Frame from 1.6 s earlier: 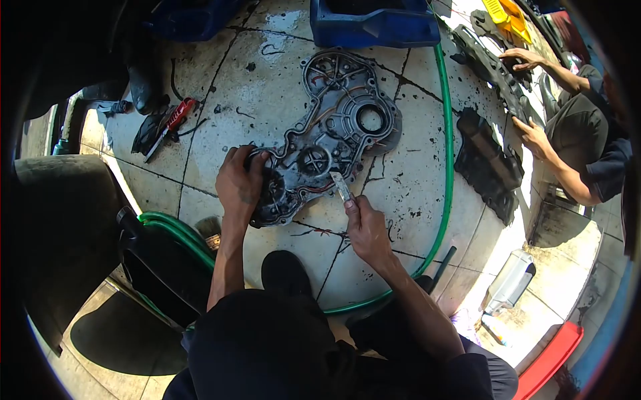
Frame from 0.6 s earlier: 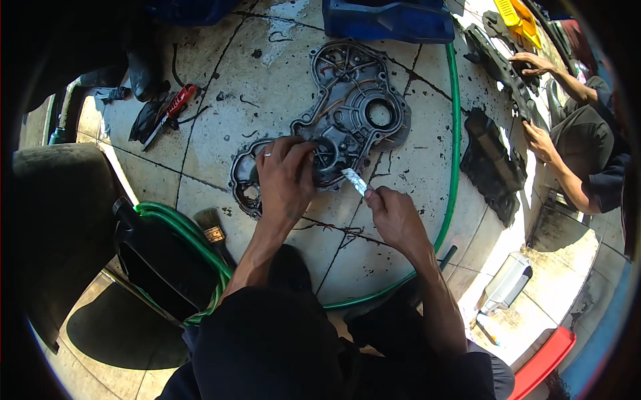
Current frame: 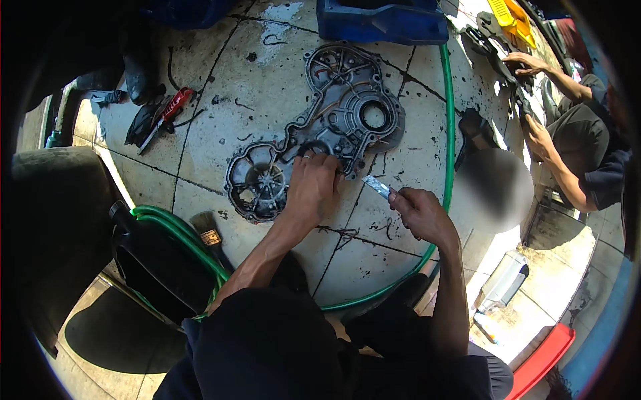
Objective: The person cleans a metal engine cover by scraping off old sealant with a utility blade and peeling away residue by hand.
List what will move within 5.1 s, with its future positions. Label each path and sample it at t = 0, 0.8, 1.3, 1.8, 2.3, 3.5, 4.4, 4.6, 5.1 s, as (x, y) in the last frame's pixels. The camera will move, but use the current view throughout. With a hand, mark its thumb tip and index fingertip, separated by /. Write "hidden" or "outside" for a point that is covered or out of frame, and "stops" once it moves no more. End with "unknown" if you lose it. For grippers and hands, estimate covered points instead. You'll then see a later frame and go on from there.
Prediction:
red-handled utility knife: (386, 192) (364, 176) (327, 198) (319, 197) (320, 200) (320, 199) (317, 191) (321, 186) (330, 186)
left hand: (337, 176)/(336, 171) (315, 157)/(312, 156) (282, 140)/(281, 140) (231, 137)/(234, 143) (298, 196)/(291, 187) (267, 165)/(269, 163) (256, 209)/(269, 205) (252, 207)/(264, 203) (278, 213)/(258, 200)
right hand: (391, 196)/(400, 212) (367, 171)/(376, 173) (329, 207)/(337, 208) (322, 207)/(330, 207) (322, 207)/(330, 205) (323, 206)/(331, 205) (322, 200)/(333, 208) (318, 201)/(328, 205) (326, 203)/(334, 204)

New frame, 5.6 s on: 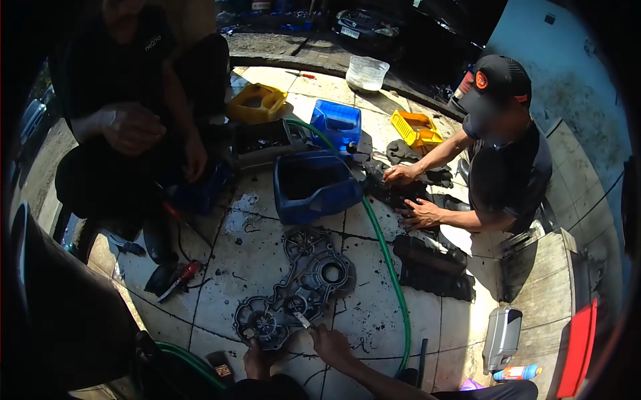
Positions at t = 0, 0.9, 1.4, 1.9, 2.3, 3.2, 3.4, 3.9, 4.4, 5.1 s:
red-handled utility knife: (306, 324) (295, 341) (301, 327) (317, 333) (314, 332) (307, 335) (299, 332) (306, 330) (294, 342) (297, 340)
left hand: (265, 340)/(266, 342) (247, 338)/(267, 337) (247, 337)/(269, 343) (291, 327)/(287, 320) (281, 326)/(279, 321) (287, 362)/(292, 353) (261, 345)/(271, 348) (262, 348)/(252, 358) (275, 339)/(274, 334) (277, 337)/(274, 333)
right hand: (310, 331)/(318, 333) (298, 345)/(308, 348) (302, 329)/(312, 338) (322, 335)/(334, 343) (320, 334)/(332, 340) (312, 338)/(314, 337) (303, 337)/(308, 338) (307, 333)/(315, 338) (282, 340)/(288, 346) (286, 340)/(289, 348)

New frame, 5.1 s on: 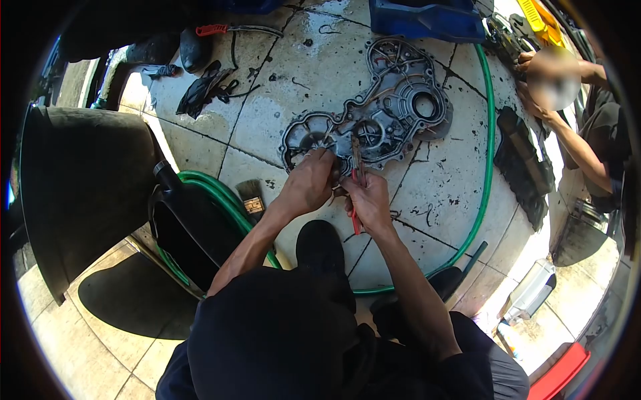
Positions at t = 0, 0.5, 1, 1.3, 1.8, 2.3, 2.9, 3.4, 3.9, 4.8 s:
red-handled utility knife: (357, 182) (361, 177) (398, 207) (379, 169) (365, 182) (346, 202) (366, 191) (404, 177) (436, 163) (411, 151)
left hand: (332, 172)/(330, 164) (256, 137)/(254, 138) (300, 160)/(302, 157) (311, 167)/(309, 161) (311, 166)/(309, 160) (305, 167)/(309, 161) (311, 169)/(315, 162) (312, 172)/(315, 163) (304, 162)/(308, 156) (281, 123)/(285, 123)
right hand: (343, 178)/(343, 190) (347, 176)/(347, 181) (393, 217)/(399, 205) (389, 174)/(390, 171) (372, 187)/(378, 188) (354, 207)/(362, 208) (371, 197)/(376, 198) (402, 182)/(407, 185) (436, 159)/(432, 164) (413, 153)/(420, 153)

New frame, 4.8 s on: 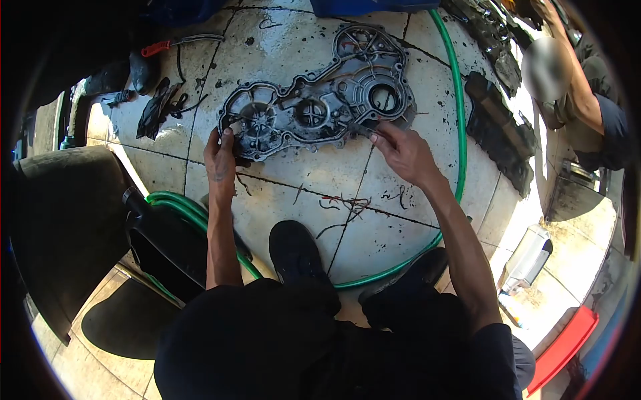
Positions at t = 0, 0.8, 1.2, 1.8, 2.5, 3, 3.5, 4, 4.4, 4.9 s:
gray metal engine cover: (320, 101) (323, 103) (328, 107) (326, 108) (334, 96) stops
red-handled utility knife: (371, 134) (357, 153) (352, 158) (368, 147) (364, 140) (354, 159) (358, 154) (364, 153) stops
left hand: (231, 129)/(237, 128) (305, 117)/(304, 92) (299, 125)/(304, 96) (299, 129)/(304, 98) (303, 127)/(308, 99) (322, 138)/(323, 123) (334, 157)/(335, 138) (337, 159)/(344, 147) (333, 161)/(345, 149) (337, 160)/(340, 149)
right hand: (372, 136)/(381, 135) (356, 155)/(368, 160) (353, 162)/(365, 166) (358, 149)/(373, 146) (358, 144)/(374, 142) (355, 166)/(362, 168) (367, 157)/(369, 159) (372, 152)/(372, 166) stops

